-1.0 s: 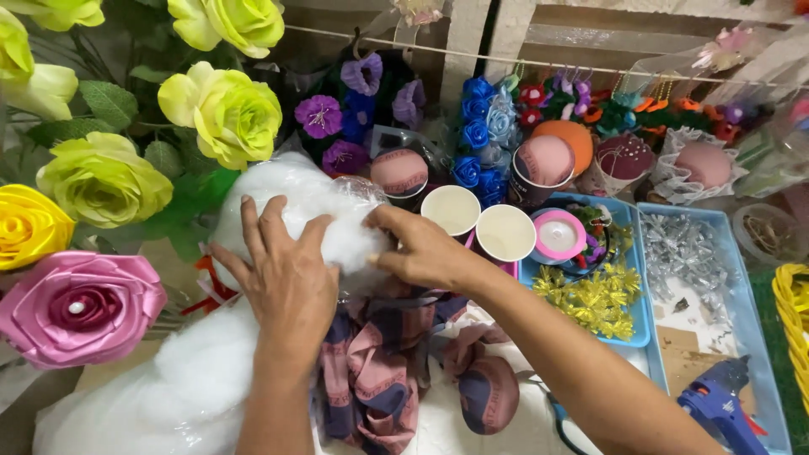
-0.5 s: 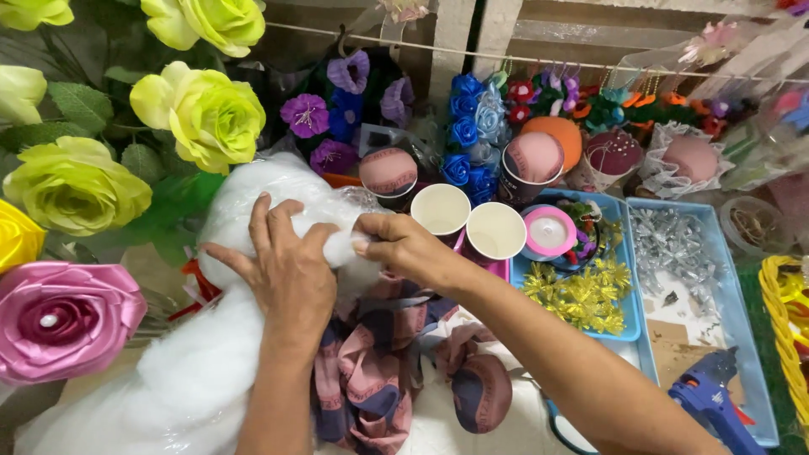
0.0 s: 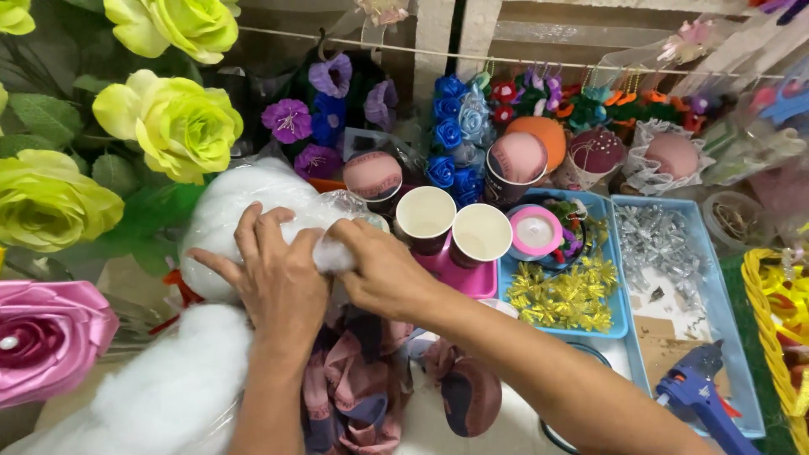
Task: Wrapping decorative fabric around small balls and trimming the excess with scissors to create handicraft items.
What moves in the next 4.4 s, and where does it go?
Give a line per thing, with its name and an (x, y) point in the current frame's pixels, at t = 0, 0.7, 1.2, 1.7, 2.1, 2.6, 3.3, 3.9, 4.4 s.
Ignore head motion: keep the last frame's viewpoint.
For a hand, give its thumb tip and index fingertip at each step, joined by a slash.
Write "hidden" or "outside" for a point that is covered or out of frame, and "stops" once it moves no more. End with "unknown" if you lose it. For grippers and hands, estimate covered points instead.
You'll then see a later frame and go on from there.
small tuft of white stuffing: (332, 254) (492, 213) (484, 222) (476, 233) (476, 233) (476, 233) (476, 233) (476, 233) hidden
larger tuft of white stuffing: hidden hidden hidden hidden hidden hidden (309, 253) (355, 251) (477, 207)
left hand: (311, 256)/(316, 245) (348, 287)/(326, 213) (332, 285)/(318, 234) (315, 284)/(309, 224) (311, 285)/(315, 222) (303, 284)/(314, 227) (298, 267)/(306, 239) (294, 258)/(313, 236) (350, 283)/(336, 221)
right hand: (345, 273)/(331, 243) (494, 233)/(491, 210) (487, 233)/(488, 236) (329, 262)/(343, 238) (338, 257)/(340, 255) (329, 259)/(328, 243) (324, 259)/(327, 241) (379, 257)/(377, 252) (506, 220)/(493, 202)

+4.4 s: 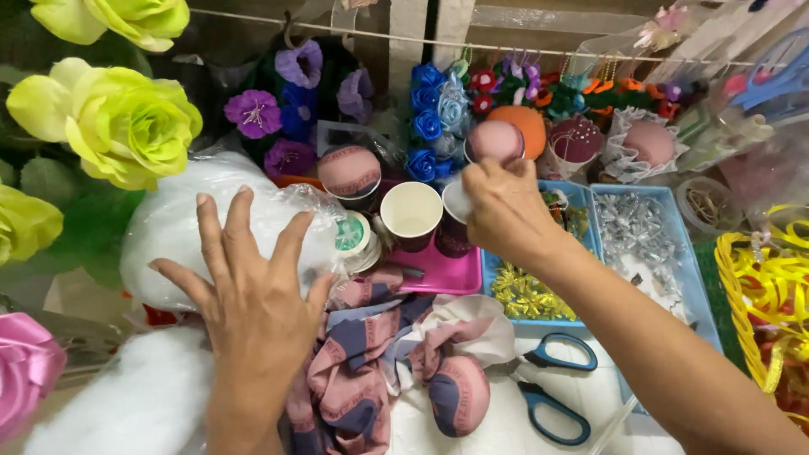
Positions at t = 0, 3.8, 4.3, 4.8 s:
dark paper cup with white inside: (455, 225) (400, 349) (348, 375) (467, 440)
ball wrapped in trailing pink and navy fabric: (459, 394) hidden (718, 118) (504, 281)
larger tuft of white stuffing: (459, 200) (392, 347) (340, 379) (466, 446)
left hand: (330, 286)/(312, 221) (413, 376)/(393, 339) (372, 389)/(336, 370) outside/(453, 431)

